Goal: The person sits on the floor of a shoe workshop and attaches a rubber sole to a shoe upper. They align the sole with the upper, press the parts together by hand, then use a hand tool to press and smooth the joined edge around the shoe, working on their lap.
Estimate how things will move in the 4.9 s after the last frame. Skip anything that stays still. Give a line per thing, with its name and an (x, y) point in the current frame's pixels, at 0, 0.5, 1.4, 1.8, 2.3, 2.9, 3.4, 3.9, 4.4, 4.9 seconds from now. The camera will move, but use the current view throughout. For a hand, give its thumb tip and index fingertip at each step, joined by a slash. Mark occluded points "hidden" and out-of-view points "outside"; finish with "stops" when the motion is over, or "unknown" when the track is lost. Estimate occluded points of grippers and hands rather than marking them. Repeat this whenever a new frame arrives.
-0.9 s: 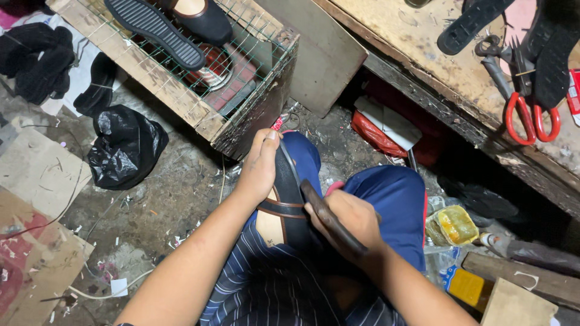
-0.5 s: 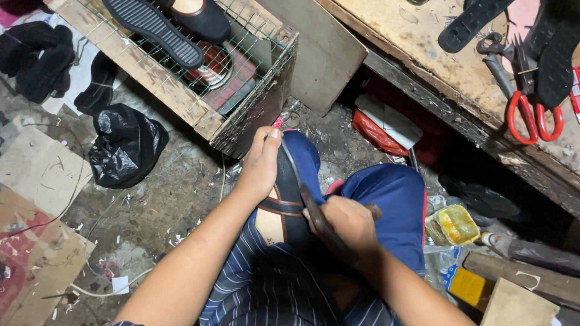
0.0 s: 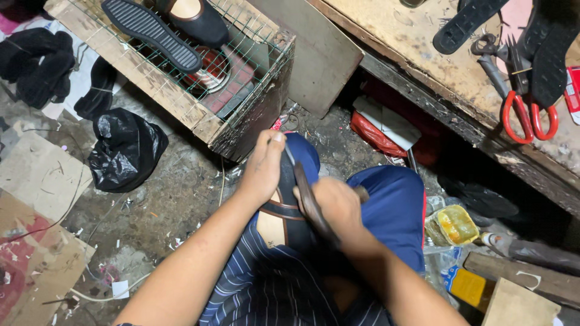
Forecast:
black strap shoe with brown trim: (285, 201) (280, 197) (276, 202) (282, 203) (290, 200) (291, 201) (291, 213) (296, 216) stops
cobbler's hammer: (315, 208) (314, 192) (351, 193) (353, 200) (347, 166) (332, 115) (370, 197) (350, 217) (346, 229) (344, 229)
left hand: (276, 137)/(280, 140) (262, 133)/(274, 137) (247, 138)/(261, 139) (264, 143)/(273, 144) (278, 133)/(293, 148) (284, 133)/(298, 148) (290, 139)/(296, 166) (304, 140)/(308, 164) (299, 137)/(305, 162) (299, 137)/(305, 163)
right hand: (296, 195)/(307, 190) (295, 195)/(307, 183) (331, 207)/(331, 207) (331, 208)/(333, 205) (321, 173)/(324, 181) (309, 137)/(310, 133) (361, 209)/(361, 194) (321, 211)/(328, 180) (316, 209)/(322, 184) (317, 209)/(319, 186)

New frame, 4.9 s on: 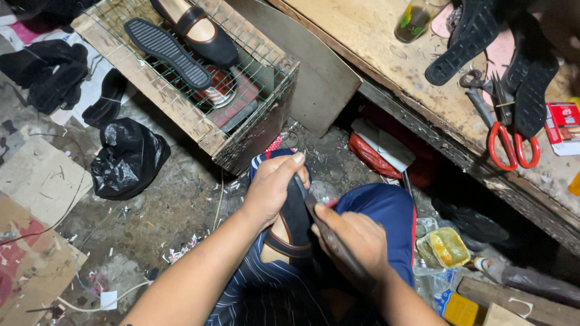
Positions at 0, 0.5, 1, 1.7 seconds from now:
black strap shoe with brown trim: (293, 227) (291, 224) (283, 216) (280, 213)
cobbler's hammer: (339, 245) (343, 251) (325, 249) (309, 201)
left hand: (299, 155)/(304, 180) (292, 153)/(298, 176) (278, 148)/(285, 168) (266, 147)/(272, 165)
right hand: (314, 225)/(317, 202) (320, 238)/(324, 214) (303, 234)/(304, 209) (288, 205)/(310, 170)

